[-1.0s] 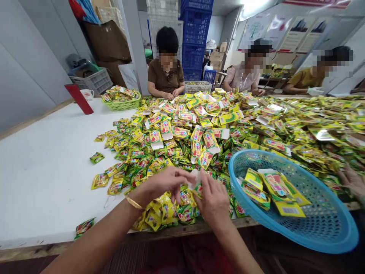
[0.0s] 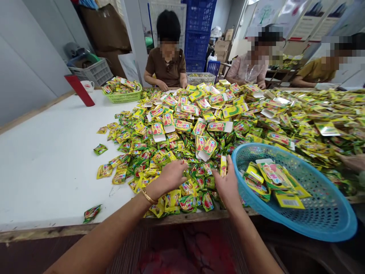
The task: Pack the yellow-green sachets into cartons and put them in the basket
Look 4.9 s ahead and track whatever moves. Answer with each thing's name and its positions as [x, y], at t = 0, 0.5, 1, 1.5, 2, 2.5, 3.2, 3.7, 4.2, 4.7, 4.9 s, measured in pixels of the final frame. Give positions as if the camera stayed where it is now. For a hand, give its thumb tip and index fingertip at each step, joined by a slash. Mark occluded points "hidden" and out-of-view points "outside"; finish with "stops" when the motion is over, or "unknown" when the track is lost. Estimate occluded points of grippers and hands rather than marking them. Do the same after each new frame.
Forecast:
yellow-green carton: [207, 156] [216, 173] [204, 174] [193, 177] [193, 178] [195, 178] [196, 180] [229, 175] [264, 171] stops
yellow-green carton: [208, 148] [208, 148] [208, 148] [208, 148] [208, 148] [208, 148] [208, 148] [209, 149] [205, 175] [209, 174] [208, 173]
yellow-green sachets: hidden [186, 167] [187, 182] [187, 164] [186, 164] [192, 165] hidden hidden hidden hidden hidden
left hand: [189, 178]/[192, 172] [185, 168]/[182, 171] [184, 179]/[180, 176] [189, 166]/[189, 159] [188, 166]/[190, 160] [189, 171]/[196, 169] [198, 162]/[198, 163] [197, 150]/[198, 152] [188, 175]/[192, 174] [194, 189]/[198, 186] [191, 188]/[192, 184]

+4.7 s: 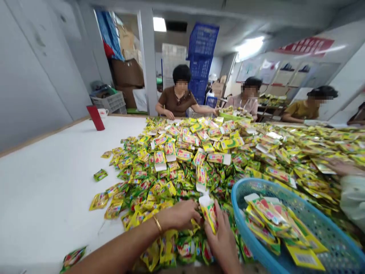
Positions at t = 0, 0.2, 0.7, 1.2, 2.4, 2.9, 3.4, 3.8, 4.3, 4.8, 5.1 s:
yellow-green carton: [209, 212] [207, 210] [197, 212] [194, 216] [191, 216] [192, 215] [295, 223] [294, 249] stops
yellow-green carton: [201, 177] [201, 177] [201, 177] [201, 177] [201, 177] [201, 177] [201, 179] [200, 177] [191, 216] [200, 211] [196, 215]
yellow-green sachets: [195, 221] [191, 220] [189, 194] [191, 196] hidden hidden hidden hidden hidden hidden hidden
yellow-green sachets: hidden hidden hidden hidden hidden hidden hidden hidden hidden [163, 186] [157, 213]
left hand: [193, 229]/[198, 226] [190, 228]/[191, 222] [192, 195]/[191, 196] [190, 202]/[190, 203] [194, 210]/[192, 212] [195, 220]/[194, 228] [196, 187]/[195, 179] [193, 184]/[196, 183] [183, 201]/[181, 194] [165, 184]/[161, 188] [157, 215]/[151, 220]
right hand: [209, 219]/[216, 200] [207, 217]/[213, 198] [193, 217]/[198, 199] [190, 218]/[196, 198] [186, 220]/[194, 199] [189, 219]/[195, 198] [274, 207]/[310, 193] [212, 213]/[211, 193] [190, 222]/[196, 199] [194, 215]/[206, 196] [192, 218]/[202, 197]

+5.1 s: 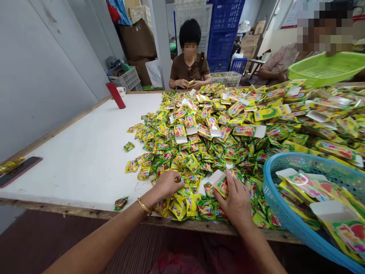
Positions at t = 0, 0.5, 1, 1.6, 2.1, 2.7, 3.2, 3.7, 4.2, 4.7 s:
yellow-green carton: [220, 184] [208, 183] [209, 186] [209, 186] [211, 184] [215, 187] [224, 169] [313, 185] stops
yellow-green carton: [180, 133] [180, 133] [180, 133] [180, 133] [180, 133] [180, 133] [180, 133] [181, 134] [220, 189] [219, 188]
yellow-green sachets: [180, 180] [197, 166] [203, 171] [206, 173] hidden hidden hidden hidden hidden hidden
left hand: [180, 182]/[175, 184] [193, 164]/[185, 167] [203, 172]/[207, 166] [207, 176]/[210, 179] [203, 177]/[210, 174] [217, 182]/[219, 181] [227, 180]/[231, 169] [172, 136]/[176, 130] [196, 165]/[193, 154] [192, 147]/[189, 150]
right hand: [215, 187]/[227, 169] [203, 188]/[209, 169] [204, 188]/[209, 170] [203, 189]/[212, 170] [205, 187]/[216, 169] [208, 188]/[220, 170] [214, 181]/[230, 161] [307, 185]/[362, 159] [218, 193]/[225, 172] [216, 193]/[222, 174]

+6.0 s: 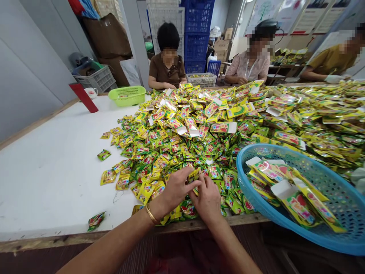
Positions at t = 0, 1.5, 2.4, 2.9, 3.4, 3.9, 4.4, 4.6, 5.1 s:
yellow-green carton: [196, 183] [197, 185] [286, 171] [256, 178] stops
yellow-green carton: [177, 126] [177, 126] [176, 125] [201, 172] [210, 181] [216, 178] [218, 178] [210, 179] [198, 186]
yellow-green sachets: hidden hidden hidden hidden hidden [187, 137] [202, 163] [185, 150] [189, 169]
left hand: [200, 180]/[198, 178] [195, 182]/[196, 190] [183, 139]/[180, 129] [192, 162]/[198, 162] [174, 180]/[175, 180] [190, 140]/[191, 142] [199, 164]/[198, 165] [188, 155]/[187, 157] [196, 172]/[192, 169]
right hand: [190, 187]/[199, 170] [192, 189]/[203, 171] [268, 163]/[305, 140] [204, 185]/[208, 162] [207, 186]/[217, 168] [212, 183]/[224, 166] [212, 182]/[224, 167] [208, 185]/[214, 167] [199, 189]/[198, 172]

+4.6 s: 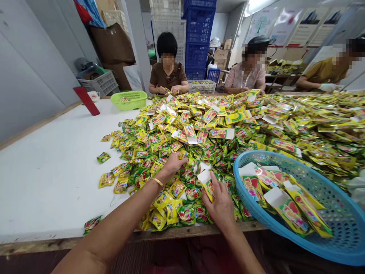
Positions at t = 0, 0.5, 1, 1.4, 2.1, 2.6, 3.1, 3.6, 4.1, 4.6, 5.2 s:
yellow-green carton: [207, 184] [196, 190] [198, 191] [196, 194] [194, 194] [196, 195] [196, 194] [198, 194] [206, 198] [237, 187] [279, 172]
yellow-green sachets: [183, 155] [187, 174] [191, 176] [190, 180] [189, 179] [188, 182] hidden hidden hidden hidden hidden
left hand: [186, 159]/[186, 162] [194, 177]/[190, 174] [191, 178]/[191, 178] [191, 187]/[189, 186] [192, 183]/[194, 182] [189, 188]/[194, 183] [190, 186]/[190, 177] [197, 182]/[197, 183] [206, 183]/[208, 184] [170, 176]/[170, 178] [180, 188]/[179, 190]
right hand: [205, 190]/[212, 172] [197, 194]/[196, 177] [196, 193]/[199, 175] [195, 196]/[196, 179] [193, 198]/[195, 180] [193, 197]/[196, 179] [193, 197]/[196, 178] [194, 197]/[198, 178] [199, 196]/[202, 178] [243, 180]/[258, 161] [194, 146]/[195, 139]

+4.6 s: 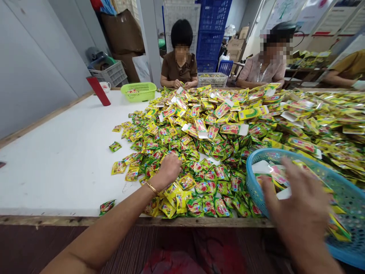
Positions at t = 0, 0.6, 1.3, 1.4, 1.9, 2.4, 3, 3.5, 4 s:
yellow-green carton: [248, 184] [297, 172] stops
yellow-green carton: [201, 128] [200, 127] [219, 166] [215, 180] [213, 191] [202, 187] [196, 182] [195, 181] [198, 180]
yellow-green sachets: hidden hidden hidden hidden [182, 169] [186, 174] [189, 169] [190, 167] [194, 167]
left hand: [179, 169]/[180, 171] [190, 181]/[188, 182] [186, 170]/[186, 171] [190, 174]/[190, 175] [188, 169]/[183, 172] [187, 169]/[184, 172] [187, 169]/[190, 166] [192, 171]/[192, 176] [194, 169]/[198, 165]
right hand: [260, 177]/[279, 158] [205, 140]/[206, 134] [212, 169]/[216, 159] [210, 190]/[213, 178] [217, 186]/[205, 180] [201, 186]/[197, 169] [193, 184]/[195, 166] [193, 184]/[194, 166] [194, 181]/[199, 167]

